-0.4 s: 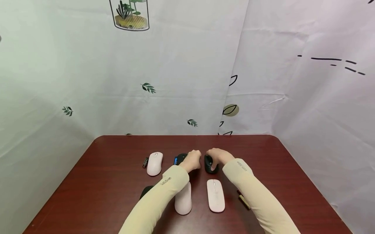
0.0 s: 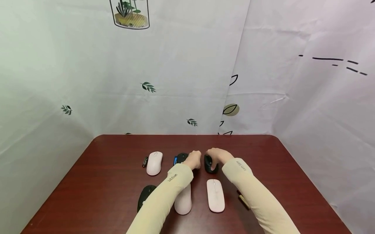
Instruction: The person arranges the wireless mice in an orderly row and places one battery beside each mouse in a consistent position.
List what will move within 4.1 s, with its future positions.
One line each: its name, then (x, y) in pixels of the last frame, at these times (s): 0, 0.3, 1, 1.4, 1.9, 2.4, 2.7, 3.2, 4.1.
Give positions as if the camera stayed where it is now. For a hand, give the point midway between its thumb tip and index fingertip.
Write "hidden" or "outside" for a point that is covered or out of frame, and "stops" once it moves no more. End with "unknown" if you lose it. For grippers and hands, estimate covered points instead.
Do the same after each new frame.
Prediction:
left hand: (197, 165) (196, 164) (201, 164) (201, 165) (201, 161) (201, 163) (201, 163) (201, 166) (211, 174)
right hand: (207, 164) (207, 164) (208, 166) (207, 166) (206, 164) (206, 165) (206, 165) (207, 164) (224, 158)

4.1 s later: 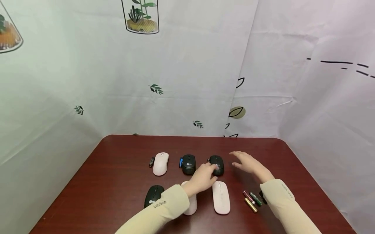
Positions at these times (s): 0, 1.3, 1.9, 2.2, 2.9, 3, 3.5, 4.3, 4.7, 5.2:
gold battery: (251, 205) hidden hidden hidden hidden hidden (243, 199) (215, 187) hidden hidden
left hand: (216, 176) (252, 216) (255, 215) (253, 217) (249, 209) (250, 208) (244, 204) (217, 190) (205, 188) (178, 188)
right hand: (230, 160) (253, 165) (252, 168) (251, 168) (246, 169) (245, 169) (233, 171) (206, 177) (195, 180) (184, 184)

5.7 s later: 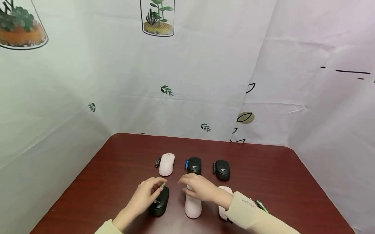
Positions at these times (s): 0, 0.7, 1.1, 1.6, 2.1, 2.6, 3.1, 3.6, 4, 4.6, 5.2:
left hand: (162, 188) (148, 189) (147, 191) (148, 197) (148, 197) (147, 198) (147, 199) (147, 198) (146, 195) (163, 185) (196, 181)
right hand: (177, 190) (156, 203) (153, 206) (155, 207) (157, 208) (157, 209) (156, 208) (155, 206) (159, 200) (182, 187) (210, 172)

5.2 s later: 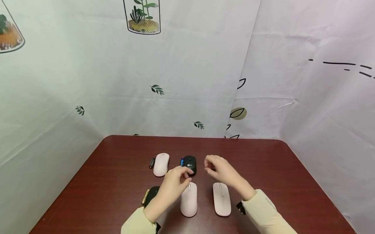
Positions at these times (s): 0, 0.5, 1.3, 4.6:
left hand: (190, 180) (219, 193) (248, 214) (248, 206)
right hand: (204, 170) (228, 159) (251, 152) (248, 162)

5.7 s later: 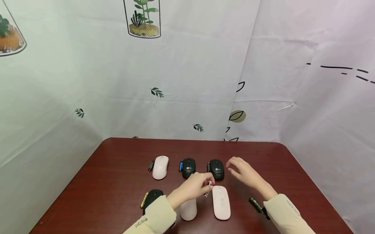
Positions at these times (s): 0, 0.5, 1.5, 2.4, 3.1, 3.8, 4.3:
red battery: (209, 189) (193, 183) (179, 194) (177, 196) stops
left hand: (212, 188) (197, 183) (178, 198) stops
right hand: (227, 170) (216, 176) (192, 201) (187, 206) stops

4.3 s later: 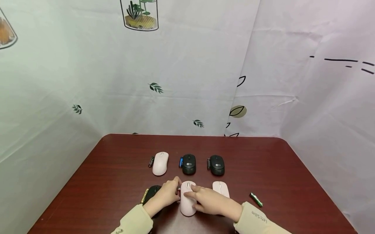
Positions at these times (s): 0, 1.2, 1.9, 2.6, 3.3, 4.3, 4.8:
left hand: (177, 195) (220, 197) (242, 210) (252, 210) (259, 211) (256, 219) (252, 225)
right hand: (186, 203) (231, 173) (249, 169) (257, 168) (265, 167) (261, 159) (255, 159)

